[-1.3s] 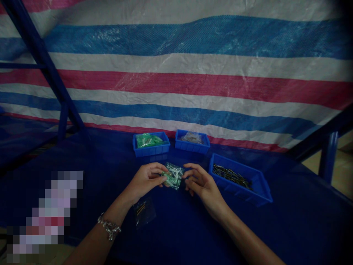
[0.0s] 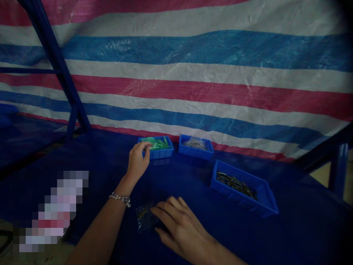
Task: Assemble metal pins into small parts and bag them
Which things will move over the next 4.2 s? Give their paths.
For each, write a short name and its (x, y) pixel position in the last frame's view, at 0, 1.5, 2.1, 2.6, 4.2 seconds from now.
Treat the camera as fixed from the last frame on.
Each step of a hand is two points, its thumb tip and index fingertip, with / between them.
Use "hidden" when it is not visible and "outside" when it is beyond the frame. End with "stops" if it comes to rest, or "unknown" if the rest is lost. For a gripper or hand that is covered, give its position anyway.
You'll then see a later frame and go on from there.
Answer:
small clear bag with pins: (146, 216) (177, 185) (185, 185) (185, 182) hidden
left hand: (150, 148)/(153, 146) (156, 155)/(161, 153) (157, 157)/(163, 155) (158, 158)/(164, 158) (163, 161)/(168, 161)
right hand: (159, 228)/(151, 210) (186, 183)/(186, 186) (190, 183)/(192, 181) (185, 187)/(190, 183) (264, 183)/(271, 194)

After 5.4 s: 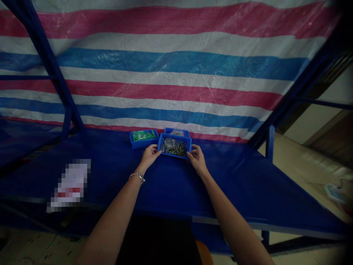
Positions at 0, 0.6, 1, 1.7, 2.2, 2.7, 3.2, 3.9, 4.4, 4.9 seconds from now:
small clear bag with pins: (172, 146) (169, 172) stops
large blue bin: (175, 146) (174, 148) (175, 147) (175, 147) (176, 153) (177, 152) (179, 151) (184, 151) (192, 146) (217, 140)
pile of metal pins: (175, 148) (173, 157) (175, 158) (173, 160) (175, 167) stops
left hand: (162, 152)/(159, 148) (161, 156)/(160, 151) (160, 156)/(160, 152) (158, 157)/(159, 154) (157, 159)/(158, 157) (159, 157)/(158, 156) (159, 155)/(160, 152) (164, 155)/(165, 153) (160, 154)/(162, 149) (163, 157)/(165, 152)
right hand: (187, 152)/(190, 147) (186, 155)/(189, 155) (186, 156)/(189, 153) (186, 158)/(186, 155) (186, 159)/(185, 155) (191, 158)/(189, 156) (192, 157)/(194, 157) (198, 154)/(200, 153) (203, 153)/(205, 153) (215, 152)/(222, 152)

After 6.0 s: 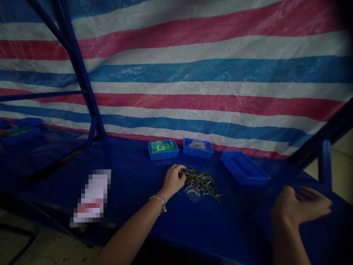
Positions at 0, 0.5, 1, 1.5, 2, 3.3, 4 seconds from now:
bunch of clear bags: (197, 145) (197, 145) (197, 145) (197, 145) (197, 145) (200, 149) (194, 160)
left hand: (184, 175)/(188, 170) (190, 175)/(192, 171) (192, 176)/(194, 174) (191, 175)/(194, 175) (189, 174)/(193, 175) (172, 160)/(174, 150) (172, 161)/(174, 151)
right hand: (285, 189)/(297, 187) (205, 174)/(204, 173) (197, 182)/(195, 173) (204, 176)/(201, 173) (201, 177)/(198, 174) (203, 168)/(199, 160) (204, 170)/(202, 170)

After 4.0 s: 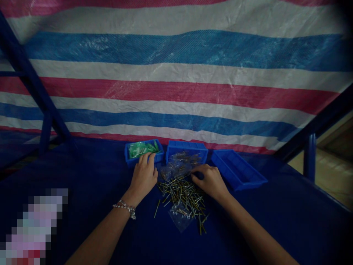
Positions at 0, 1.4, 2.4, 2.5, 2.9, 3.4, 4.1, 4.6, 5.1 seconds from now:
small blue bin: (187, 152) (189, 153) (191, 152) (191, 152) (192, 153) (195, 153) (199, 142) (189, 146) (188, 147)
bunch of clear bags: (182, 165) (190, 171) stops
bunch of bagged green parts: (143, 149) (148, 161) (155, 175) (157, 176) (154, 180) stops
left hand: (155, 167)/(157, 154) (157, 175)/(159, 175) (151, 156)/(149, 154) (153, 158)/(150, 156) (156, 161)/(154, 163) (155, 160)/(152, 162) (154, 159)/(152, 159) (152, 159)/(153, 159) (154, 160)/(154, 163)
right hand: (193, 175)/(190, 175) (209, 161)/(207, 155) (209, 163)/(208, 157) (209, 165)/(209, 160) (208, 167)/(210, 166) (214, 165)/(215, 168) (220, 148)/(222, 146) (206, 141)/(205, 139) (205, 141)/(202, 139)

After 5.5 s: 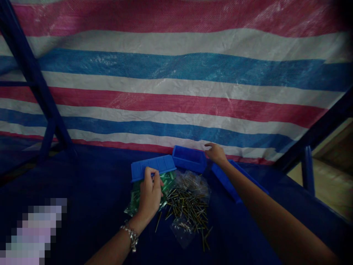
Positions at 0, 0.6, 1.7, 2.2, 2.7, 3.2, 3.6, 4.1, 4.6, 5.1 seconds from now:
small blue bin: (153, 167) (155, 168) (159, 161) (150, 152) stops
left hand: (159, 172)/(159, 177) (163, 175)/(161, 178) (164, 177)/(159, 159) (142, 164)/(137, 150) (145, 167)/(142, 157) (154, 172)/(155, 171) (157, 173)/(156, 172) (166, 180)/(165, 170) (170, 182)/(164, 168) (169, 183)/(168, 168)
right hand: (207, 151)/(203, 146) (181, 175)/(168, 157) (184, 168)/(176, 147) (167, 144)/(163, 142) (163, 143)/(163, 136) (190, 171)/(186, 171) (193, 189)/(193, 177) (182, 207)/(181, 182) (182, 205)/(181, 180) (191, 197)/(190, 199)

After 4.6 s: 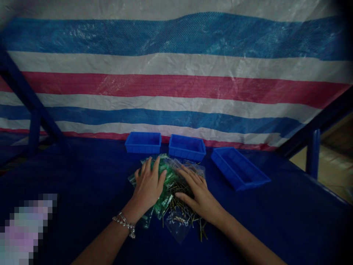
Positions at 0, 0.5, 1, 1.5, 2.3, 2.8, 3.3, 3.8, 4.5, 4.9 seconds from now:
bunch of bagged green parts: (158, 186) (157, 187) (156, 187) (145, 183) stops
single metal pin: hidden hidden hidden hidden (189, 181) (184, 186) (184, 183) (185, 186) stops
left hand: (165, 172)/(160, 159) (164, 174)/(163, 158) (167, 181)/(169, 168) (168, 182)/(169, 168) (166, 176)/(167, 164) (181, 191)/(182, 187) (179, 185)/(179, 184) (181, 187)/(181, 185) stops
right hand: (179, 195)/(177, 170) (188, 187)/(187, 188) (188, 188)/(187, 190) (187, 192)/(187, 192) (193, 183)/(193, 183) (189, 187)/(189, 187) (191, 188)/(189, 184) (191, 189)/(189, 188) stops

